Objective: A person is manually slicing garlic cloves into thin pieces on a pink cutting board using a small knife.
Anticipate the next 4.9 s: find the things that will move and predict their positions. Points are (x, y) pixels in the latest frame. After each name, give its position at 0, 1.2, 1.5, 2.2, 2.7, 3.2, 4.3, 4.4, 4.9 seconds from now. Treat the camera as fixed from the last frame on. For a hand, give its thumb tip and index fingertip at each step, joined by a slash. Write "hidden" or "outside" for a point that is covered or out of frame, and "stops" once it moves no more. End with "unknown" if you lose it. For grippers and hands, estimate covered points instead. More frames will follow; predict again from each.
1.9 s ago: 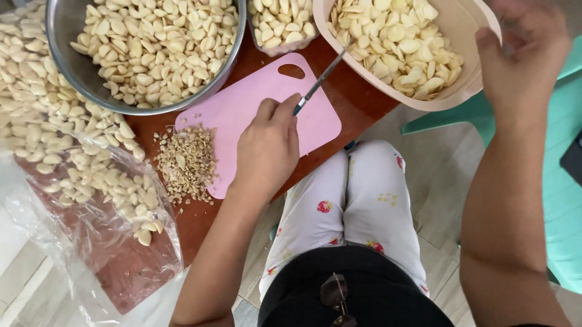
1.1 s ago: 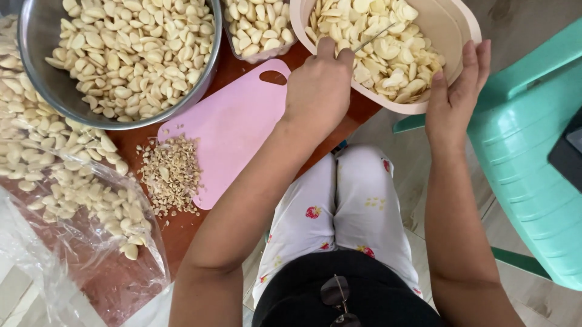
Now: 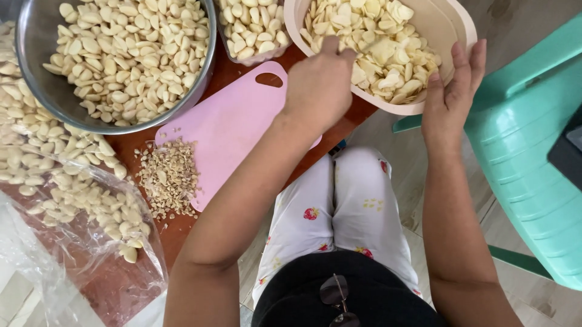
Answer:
small knife with teal handle: (355, 56) (346, 55) (310, 31) (341, 46) (365, 57) (337, 45) (309, 66) (309, 66) hidden
left hand: (328, 84)/(341, 70) (314, 78)/(333, 73) (283, 64)/(297, 57) (285, 55)/(298, 51) (327, 81)/(341, 72) (301, 77)/(315, 65) (328, 96)/(337, 72) (328, 148)/(329, 138) (103, 226)/(89, 216)
right hand: (438, 73)/(457, 47) (438, 73)/(457, 47) (437, 72)/(456, 47) (437, 73)/(454, 48) (438, 72)/(455, 48) (437, 72)/(454, 48) (457, 68)/(464, 49) (462, 67)/(462, 52) (245, 151)/(237, 126)

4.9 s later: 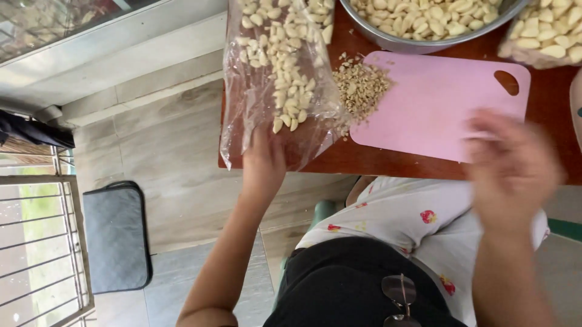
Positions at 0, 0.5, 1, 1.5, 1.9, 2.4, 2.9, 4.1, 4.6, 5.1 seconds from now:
handful of peeled garlic cloves: hidden hidden (250, 79) (259, 98) (257, 118) (260, 125) (255, 126) (387, 148) (453, 121) (443, 118)
left hand: (279, 140)/(274, 127) (268, 104)/(262, 79) (242, 63)/(223, 61) (264, 65)/(262, 60) (253, 98)/(245, 90) (256, 117)/(245, 110) (234, 113)/(231, 103) (356, 135)/(357, 122) (454, 84)/(456, 88) (456, 159)/(434, 97)
right hand: (467, 144)/(480, 121) (229, 138)/(242, 104) (254, 126)/(267, 78) (245, 128)/(275, 77) (253, 134)/(260, 94) (257, 115)/(255, 100) (257, 90)/(248, 92) (399, 127)/(401, 119) (492, 97)/(470, 92) (496, 113)/(485, 93)

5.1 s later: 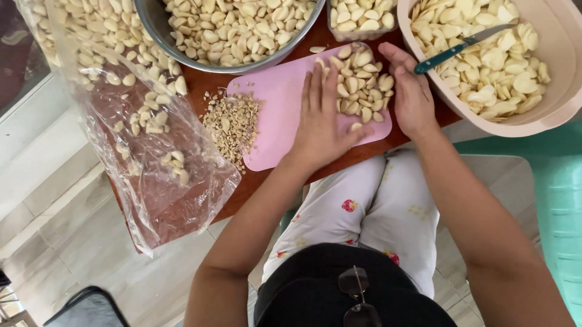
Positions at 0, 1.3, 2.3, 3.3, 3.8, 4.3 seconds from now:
small knife with teal handle: (464, 45) (464, 45) (391, 60) (321, 153) stops
peeled garlic clove: hidden (392, 95) (404, 121) (348, 127) stops
left hand: (372, 128)/(333, 67) (377, 52)/(402, 31) (361, 89)/(367, 71) (306, 195)/(315, 162) (304, 198)/(316, 164) (305, 200)/(317, 160)
right hand: (398, 71)/(386, 49) (401, 102)/(398, 86) (404, 123)/(405, 112) (347, 130)/(347, 120) stops

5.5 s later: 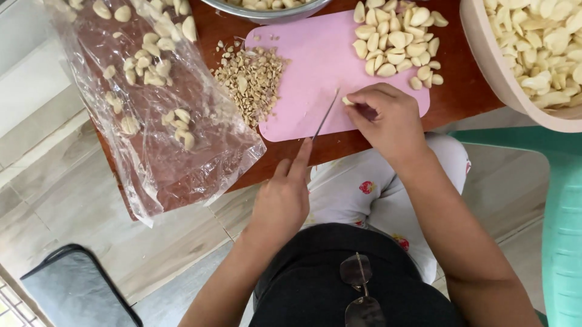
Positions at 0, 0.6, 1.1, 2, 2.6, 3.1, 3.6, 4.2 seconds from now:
small knife with teal handle: (317, 132) (324, 133) (318, 127) (293, 142) (318, 143) (319, 142) (322, 137) (324, 134)
peeled garlic clove: (348, 101) (348, 99) (362, 104) hidden hidden hidden hidden hidden
peeled garlic clove: (387, 70) (387, 70) (387, 70) (385, 77) (348, 107) stops
left hand: (298, 179)/(308, 141) (302, 181)/(315, 142) (301, 170)/(308, 133) (277, 174)/(283, 146) (301, 183)/(308, 150) (303, 183)/(312, 148) (304, 179)/(315, 144) (302, 176)/(315, 138)
right hand: (350, 108)/(348, 97) (350, 106)/(346, 96) (367, 111)/(362, 102) (388, 76)/(382, 71) (354, 114)/(352, 99) (350, 113)/(351, 101) stops

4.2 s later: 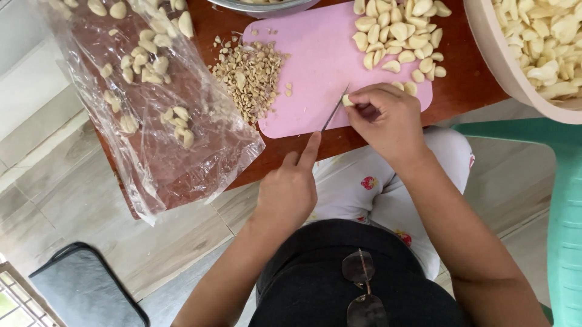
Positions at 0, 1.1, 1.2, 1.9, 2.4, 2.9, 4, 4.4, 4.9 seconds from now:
small knife with teal handle: (324, 129) (299, 145) (303, 142) (309, 138) (304, 138) (308, 137) (310, 132) (314, 134) (317, 143)
peeled garlic clove: (347, 100) (400, 97) (402, 95) (413, 91) (405, 93) stops
peeled garlic clove: hidden hidden hidden hidden hidden (400, 33) (400, 89) (344, 111) (343, 111)
left hand: (302, 172)/(314, 133) (279, 178)/(288, 149) (281, 178)/(290, 149) (289, 174)/(296, 145) (286, 174)/(292, 146) (292, 174)/(293, 142) (297, 164)/(303, 140) (296, 176)/(301, 141) (298, 184)/(307, 149)
right hand: (348, 107)/(350, 97) (397, 112)/(403, 79) (395, 113)/(406, 79) (415, 102)/(423, 80) (403, 100)/(415, 77) (404, 39)/(396, 15) (402, 98)/(397, 76) (345, 115)/(345, 107) (345, 111)/(344, 105)

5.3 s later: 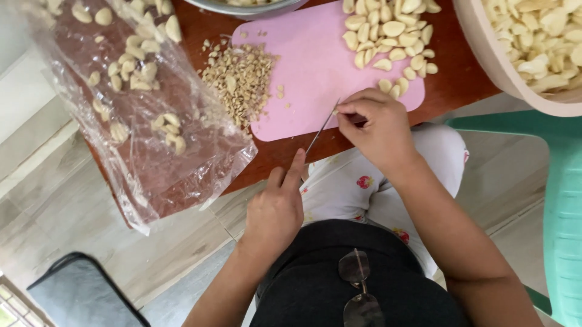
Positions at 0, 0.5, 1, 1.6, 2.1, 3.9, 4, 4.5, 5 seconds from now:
small knife with teal handle: (312, 144) (302, 138) (278, 149) (288, 143) (296, 138) (269, 143) (270, 142) (283, 137) (306, 136)
peeled garlic clove: (336, 111) (351, 90) hidden hidden hidden hidden hidden hidden hidden
peeled garlic clove: hidden hidden (394, 30) (389, 32) (375, 71) hidden hidden hidden hidden
peeled garlic clove: hidden hidden hidden hidden hidden (402, 29) (402, 29) (374, 48) (331, 101)
left hand: (290, 187)/(301, 151) (286, 179)/(291, 145) (260, 182)/(264, 156) (271, 178)/(275, 149) (279, 176)/(283, 145) (256, 178)/(254, 151) (257, 178)/(256, 151) (273, 175)/(272, 145) (292, 180)/(297, 143)
right hand: (338, 113)/(336, 107) (353, 92)/(354, 81) outside (389, 33)/(383, 15) (377, 81)/(372, 61) outside (424, 5)/outside (375, 60)/(371, 41) (333, 110)/(330, 99)

